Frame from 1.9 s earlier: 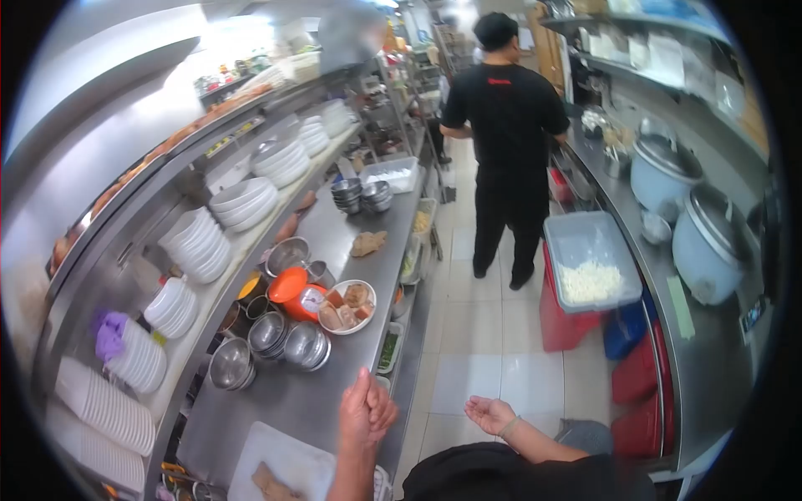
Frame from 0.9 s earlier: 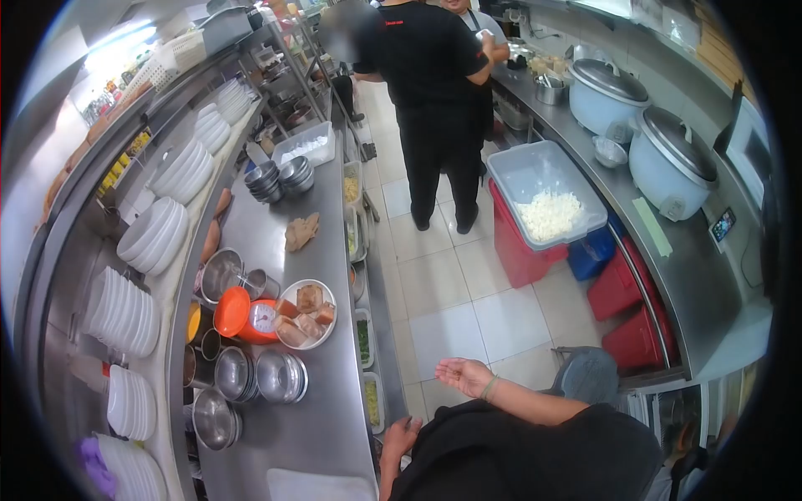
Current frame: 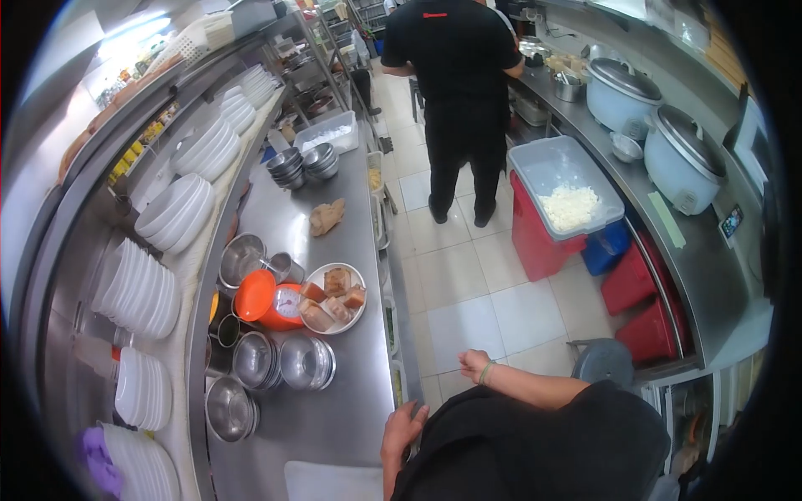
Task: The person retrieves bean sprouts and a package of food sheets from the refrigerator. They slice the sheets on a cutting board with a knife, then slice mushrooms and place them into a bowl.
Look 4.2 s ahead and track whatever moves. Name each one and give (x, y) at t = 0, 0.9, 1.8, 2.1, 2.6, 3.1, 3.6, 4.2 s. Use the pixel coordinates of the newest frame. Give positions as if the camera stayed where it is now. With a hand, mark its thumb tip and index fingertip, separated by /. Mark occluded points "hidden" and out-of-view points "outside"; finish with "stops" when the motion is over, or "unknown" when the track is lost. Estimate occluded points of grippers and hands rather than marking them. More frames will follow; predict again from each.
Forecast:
a few peanuts: hidden hidden (416, 371) (384, 367) (340, 361) (239, 431) hidden hidden
left hand: (426, 407)/(413, 403) (417, 412)/(405, 408) (406, 415)/(395, 413) (406, 416)/(395, 413) (405, 414)/(395, 412) (411, 408)/(402, 407) (456, 390)/(449, 380) (500, 403)/(494, 391)
right hand: (457, 358)/(455, 358) (427, 347)/(420, 347) (396, 361)/(386, 357) (379, 360)/(366, 356) (342, 332)/(320, 346) (245, 357)/(217, 410) (533, 233)/(474, 230) (545, 432)/(543, 441)

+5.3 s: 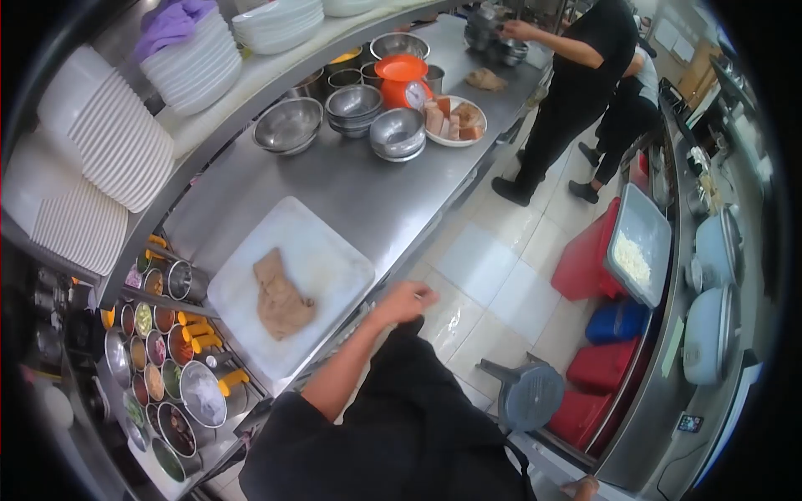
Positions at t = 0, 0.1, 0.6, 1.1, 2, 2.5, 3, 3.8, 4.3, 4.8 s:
steel mixing bowl: (288, 125) (288, 125) (288, 125) (344, 222) (511, 470) outside outside outside outside outside
glass refrigerator door: (614, 488) (607, 496) outside outside hidden hidden hidden hidden hidden hidden
left hand: (437, 294)/(429, 293) (393, 236)/(391, 247) (343, 105)/(355, 111) (490, 223)/(493, 229) (501, 452)/(504, 449) outside outside outside outside outside
right hand: (573, 477)/(596, 474) (562, 484)/(587, 478) (491, 495)/(495, 494) outside (435, 491)/(422, 488) unknown

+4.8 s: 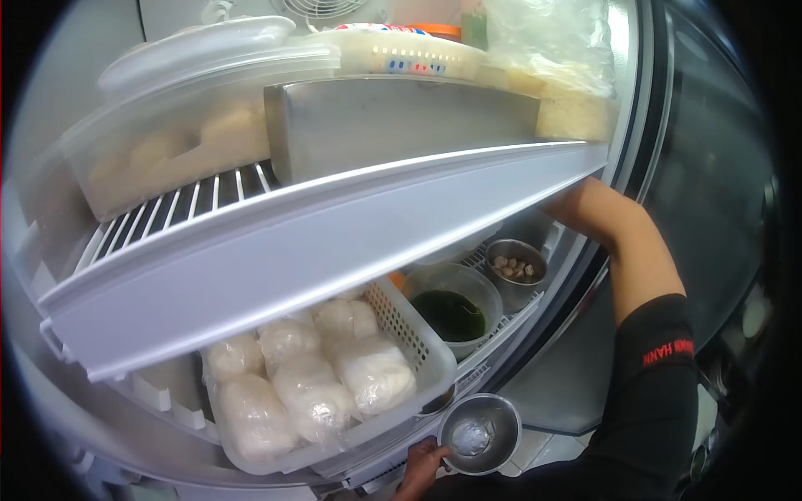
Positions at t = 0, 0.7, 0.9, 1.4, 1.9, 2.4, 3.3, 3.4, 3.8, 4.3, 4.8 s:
steel mixing bowl: (480, 433) (514, 426) (514, 421) (516, 430) (495, 439) (482, 454) (238, 489) stops
handful of bean sprouts: hidden (443, 187) (444, 188) (525, 403) (494, 437) (479, 452) (241, 489) stops
white perforated plastic basket: (469, 211) (469, 211) (469, 211) (469, 211) hidden hidden (470, 210) (467, 207) (484, 199) (495, 189) (477, 186)
left hand: (453, 447)/(444, 453) (486, 442)/(476, 448) (486, 439)/(478, 445) (491, 448)/(488, 442) (471, 468)/(468, 454) (459, 481)/(456, 470) outside outside (503, 252)/(488, 199) (484, 180)/(471, 172) (446, 155)/(431, 153)
right hand: (406, 126)/(398, 135) (465, 126)/(447, 135) (470, 148)/(452, 157) (544, 420)/(525, 385) (568, 389)/(563, 381) (522, 442)/(517, 433) (501, 232)/(526, 166) (496, 227)/(515, 160) (487, 191)/(506, 155) (486, 225)/(488, 223) (413, 231)/(407, 208)

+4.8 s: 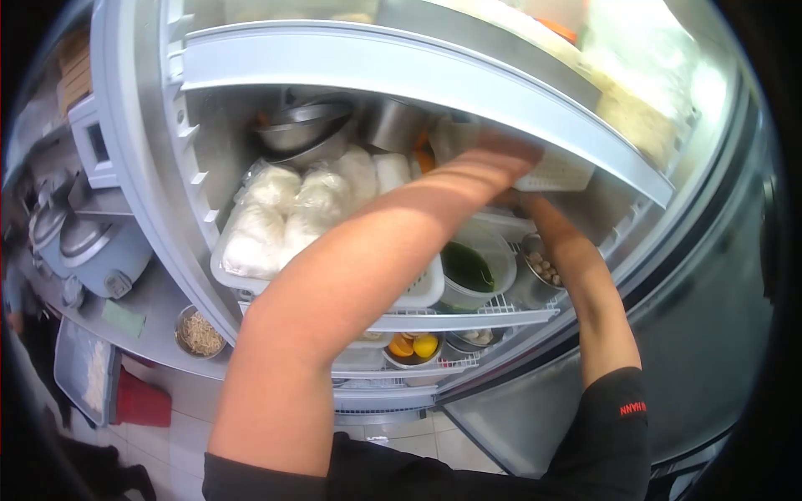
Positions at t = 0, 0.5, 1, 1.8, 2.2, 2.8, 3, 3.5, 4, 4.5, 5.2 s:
steel mixing bowl: (200, 332) (200, 332) (200, 332) (200, 332) (200, 332) (191, 386) (196, 494) hidden hidden hidden hidden
handful of bean sprouts: (200, 334) (200, 334) (200, 334) (200, 334) (200, 334) (191, 388) (196, 494) hidden hidden hidden hidden
plastic package of white food sheets: hidden hidden (529, 216) (565, 329) (466, 458) (297, 496) outside hidden hidden hidden hidden
white perforated plastic basket: (539, 165) (546, 165) (548, 169) (550, 269) (550, 269) hidden hidden hidden hidden hidden hidden
left hand: (520, 122)/(510, 119) (536, 131)/(527, 129) (539, 134)/(532, 129) (551, 221)/(517, 210) (218, 390)/(221, 391) (191, 408)/(198, 406) outside unknown
right hand: (476, 196)/(481, 176) (490, 180)/(494, 181) (551, 210)/(543, 214) (625, 344)/(621, 309) (552, 455)/(529, 416) (308, 491)/(306, 474) (252, 499)/(244, 480) unknown

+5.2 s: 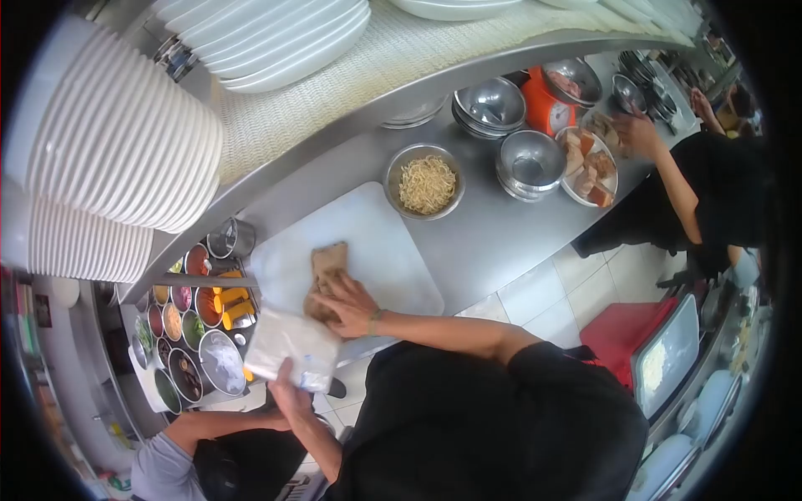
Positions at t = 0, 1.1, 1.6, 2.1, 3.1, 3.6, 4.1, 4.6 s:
plastic package of white food sheets: (293, 349) (294, 307) (304, 314) (282, 318) (274, 302) (263, 303) (261, 321) (242, 329)
brown cloth: (327, 283) (473, 248) stops
steel mixing bowl: (490, 104) (490, 104) (490, 104) (490, 104) (490, 104) (486, 106) (363, 219) (344, 235)
left hand: (290, 361)/(279, 348) (266, 311)/(288, 306) (287, 308)/(306, 301) (268, 320)/(286, 301) (246, 312)/(240, 308) (227, 302)/(229, 305) (228, 315)/(227, 322) (200, 333)/(200, 340)
right hand: (330, 321)/(317, 295) (307, 292)/(313, 258) (289, 300)/(295, 302) (253, 294)/(256, 301) (465, 124)/(468, 112) (490, 116)/(493, 110) (390, 253)/(390, 254) (303, 317)/(306, 311)

